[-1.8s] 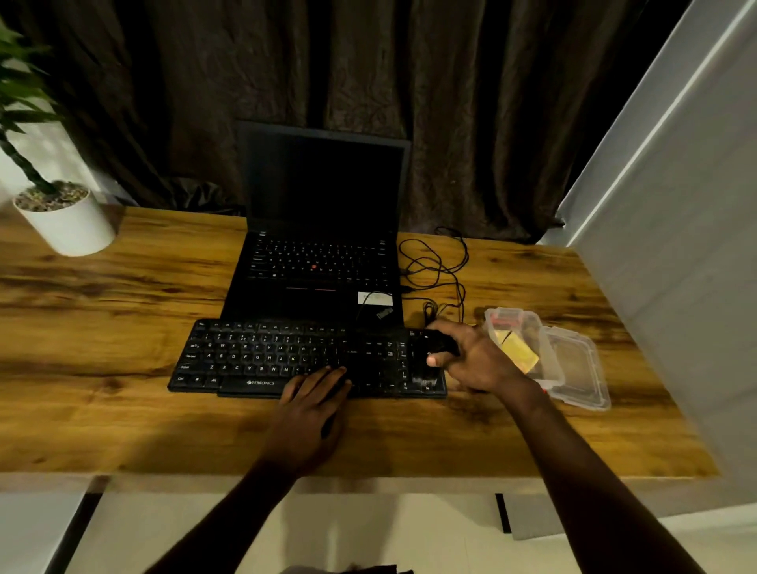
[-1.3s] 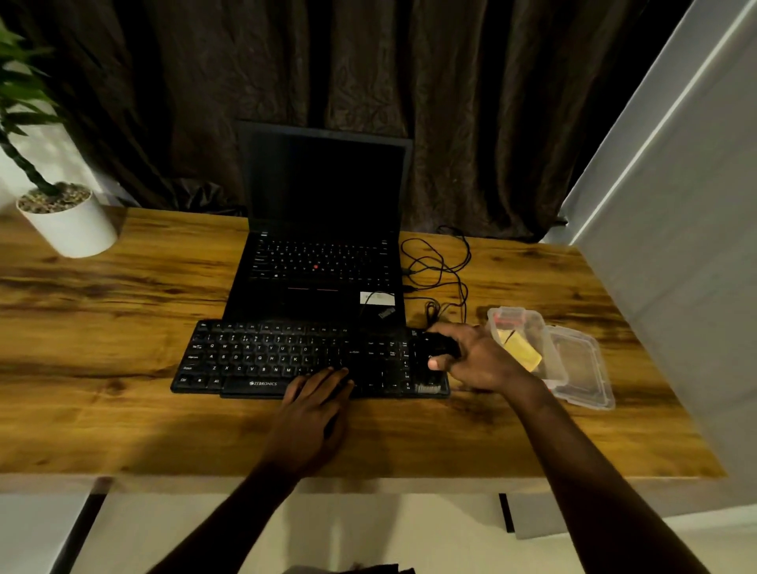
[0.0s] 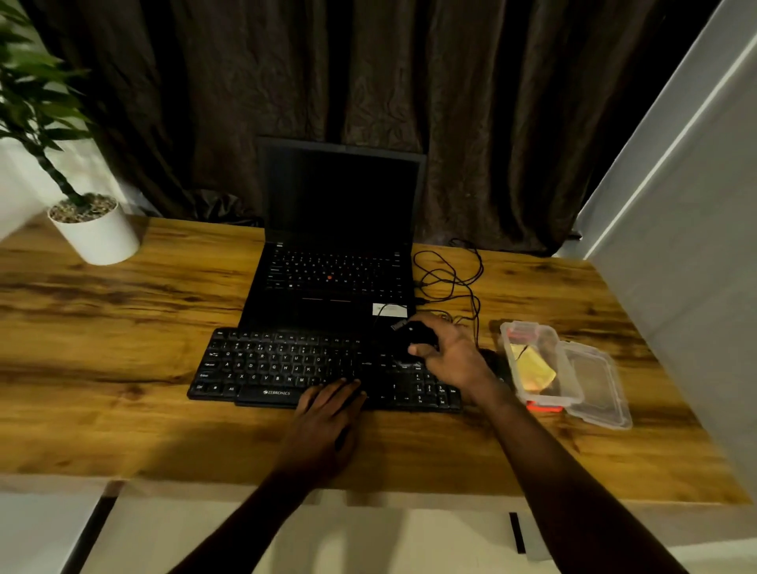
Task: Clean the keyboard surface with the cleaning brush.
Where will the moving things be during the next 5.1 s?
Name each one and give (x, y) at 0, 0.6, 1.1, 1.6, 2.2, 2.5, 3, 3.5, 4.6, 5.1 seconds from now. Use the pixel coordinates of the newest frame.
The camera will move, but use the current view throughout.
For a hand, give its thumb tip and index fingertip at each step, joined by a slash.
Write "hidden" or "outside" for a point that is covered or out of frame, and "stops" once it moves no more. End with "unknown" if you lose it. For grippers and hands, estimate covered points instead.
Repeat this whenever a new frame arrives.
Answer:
black cleaning brush: (414, 341) (377, 334) (309, 323) (284, 314) (233, 309) (233, 309) (222, 319) (235, 326) (296, 330) (265, 329)
left hand: (355, 428)/(361, 397) (259, 381)/(260, 366) (229, 396)/(219, 357) (217, 397)/(215, 356) (209, 391)/(214, 359) (211, 391)/(215, 360) (200, 393)/(213, 350) (213, 395)/(210, 357) (199, 391)/(208, 348) (202, 387)/(210, 353)
right hand: (412, 348)/(406, 321) (378, 341)/(375, 316) (309, 331)/(306, 308) (283, 324)/(277, 300) (231, 317)/(225, 294) (230, 318)/(229, 293) (224, 329)/(213, 310) (231, 333)/(238, 309) (290, 334)/(299, 313) (263, 335)/(264, 318)

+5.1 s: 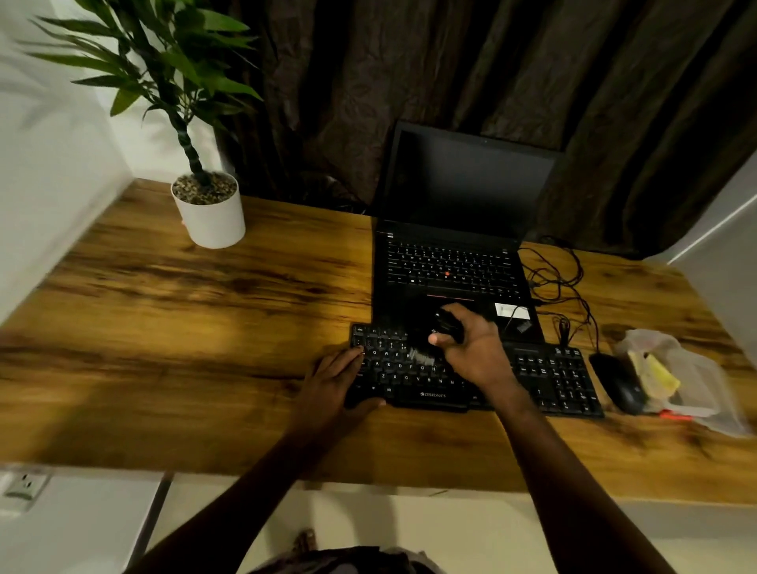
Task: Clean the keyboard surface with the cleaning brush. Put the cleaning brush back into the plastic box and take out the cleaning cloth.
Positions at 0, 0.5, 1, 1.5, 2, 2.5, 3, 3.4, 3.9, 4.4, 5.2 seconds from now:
black cleaning brush: (434, 333) (414, 319) (454, 351) (527, 348) (561, 343) (614, 358) (632, 374) (645, 407) (661, 426) (638, 435) (633, 442)
left hand: (386, 390)/(362, 351) (383, 396)/(360, 354) (384, 393)/(362, 343) (392, 378)/(371, 348) (562, 338)/(561, 333) (618, 354)/(614, 337) (635, 361)/(642, 347) (645, 392)/(653, 383) (664, 413)/(657, 396) (632, 419)/(619, 411) (707, 408)/(704, 399)
right hand: (431, 338)/(432, 321) (412, 322)/(411, 303) (456, 354)/(452, 331) (532, 340)/(535, 339) (578, 359)/(566, 344) (632, 348)/(608, 350) (641, 363)/(632, 360) (663, 400)/(644, 390) (680, 418)/(665, 409) (633, 450)/(640, 425) (661, 371)/(664, 353)

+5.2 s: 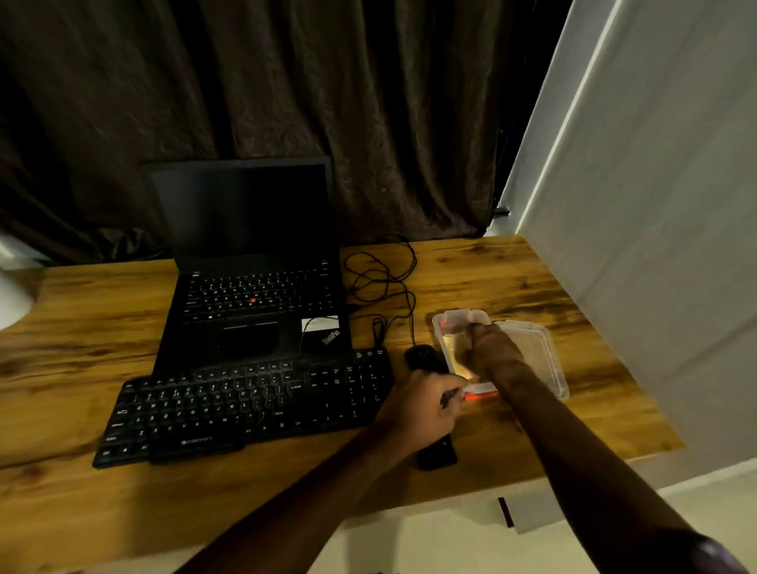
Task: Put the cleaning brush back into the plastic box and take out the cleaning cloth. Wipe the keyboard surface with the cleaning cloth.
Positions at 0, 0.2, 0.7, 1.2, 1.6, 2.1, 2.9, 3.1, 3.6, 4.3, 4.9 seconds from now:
yellow cleaning cloth: (461, 354) (463, 352) (453, 323) (358, 336) (326, 386) (241, 376) (157, 373) (141, 390) (129, 391) (127, 392) (163, 386)
left hand: (460, 386)/(468, 375) (452, 379)/(459, 369) (437, 317)/(441, 315) (352, 337)/(351, 324) (325, 377)/(317, 348) (228, 364)/(229, 329) (98, 473)/(117, 362) (99, 479)/(113, 362) (95, 455)/(104, 359) (94, 451)/(106, 359) (94, 479)/(98, 360)
right hand: (466, 350)/(473, 329) (465, 341)/(472, 326) (447, 304)/(446, 312) (373, 347)/(369, 347) (331, 379)/(329, 314) (235, 374)/(237, 359) (160, 394)/(165, 353) (154, 420)/(145, 381) (130, 416)/(128, 391) (130, 415)/(130, 394) (169, 416)/(157, 390)

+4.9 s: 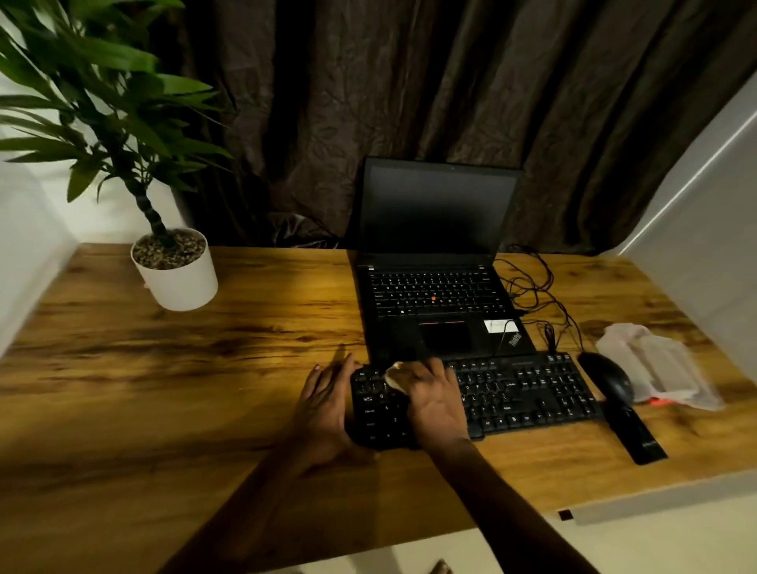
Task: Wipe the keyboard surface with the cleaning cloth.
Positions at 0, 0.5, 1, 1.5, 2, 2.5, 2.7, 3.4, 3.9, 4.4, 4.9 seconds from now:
yellow cleaning cloth: (397, 376) (423, 374) (436, 370) (454, 368) (472, 367) (486, 371) (490, 376) (476, 378) (457, 382) (432, 383) (414, 385)
right hand: (407, 405)/(392, 380) (438, 403)/(418, 375) (449, 402)/(433, 370) (469, 396)/(452, 367) (485, 391)/(471, 365) (498, 396)/(485, 368) (503, 401)/(490, 373) (489, 404)/(474, 374) (475, 404)/(459, 379) (447, 406)/(432, 382) (431, 403)/(417, 385)

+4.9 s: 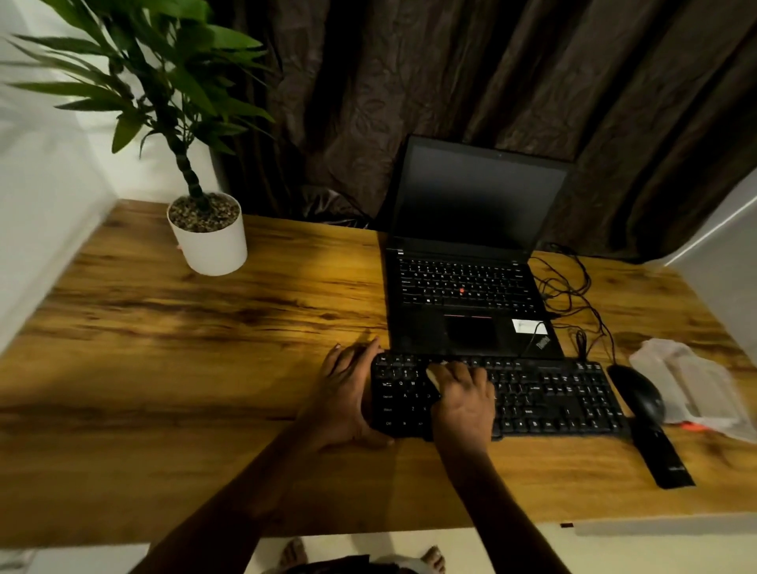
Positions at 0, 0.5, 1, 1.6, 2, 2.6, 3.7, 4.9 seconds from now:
yellow cleaning cloth: (434, 376) (416, 377) (388, 379) (372, 398) (376, 396) (419, 394) (489, 391) (527, 395)
left hand: (400, 445)/(375, 336) (397, 441)/(376, 334) (396, 420)/(376, 334) (395, 424)/(374, 334) (394, 430)/(375, 335) (398, 439)/(377, 335) (401, 445)/(378, 337) (402, 444)/(378, 338)
right hand: (450, 397)/(437, 376) (429, 391)/(416, 373) (399, 395)/(387, 377) (379, 411)/(373, 391) (389, 410)/(381, 391) (440, 416)/(421, 388) (499, 422)/(490, 385) (539, 421)/(527, 385)

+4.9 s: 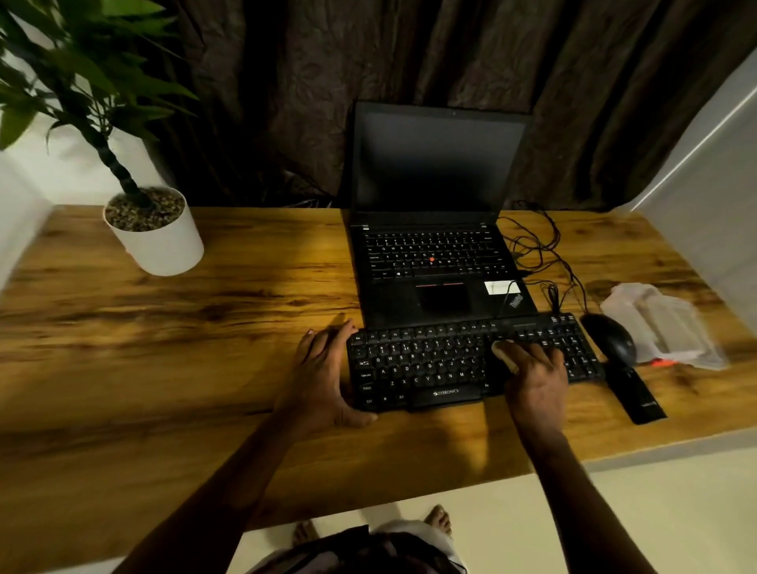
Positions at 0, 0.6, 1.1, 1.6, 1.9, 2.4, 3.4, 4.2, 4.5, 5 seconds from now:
yellow cleaning cloth: (504, 355) (513, 362) (490, 367) (464, 368) (433, 374) (417, 376) (372, 386) (386, 389) (388, 391) (412, 391)
right hand: (517, 378)/(502, 345) (524, 385)/(511, 352) (511, 389)/(488, 360) (482, 396)/(464, 360) (448, 399)/(430, 365) (426, 401)/(415, 371) (379, 419)/(367, 382) (402, 406)/(383, 390) (411, 410)/(388, 386) (437, 410)/(413, 384)

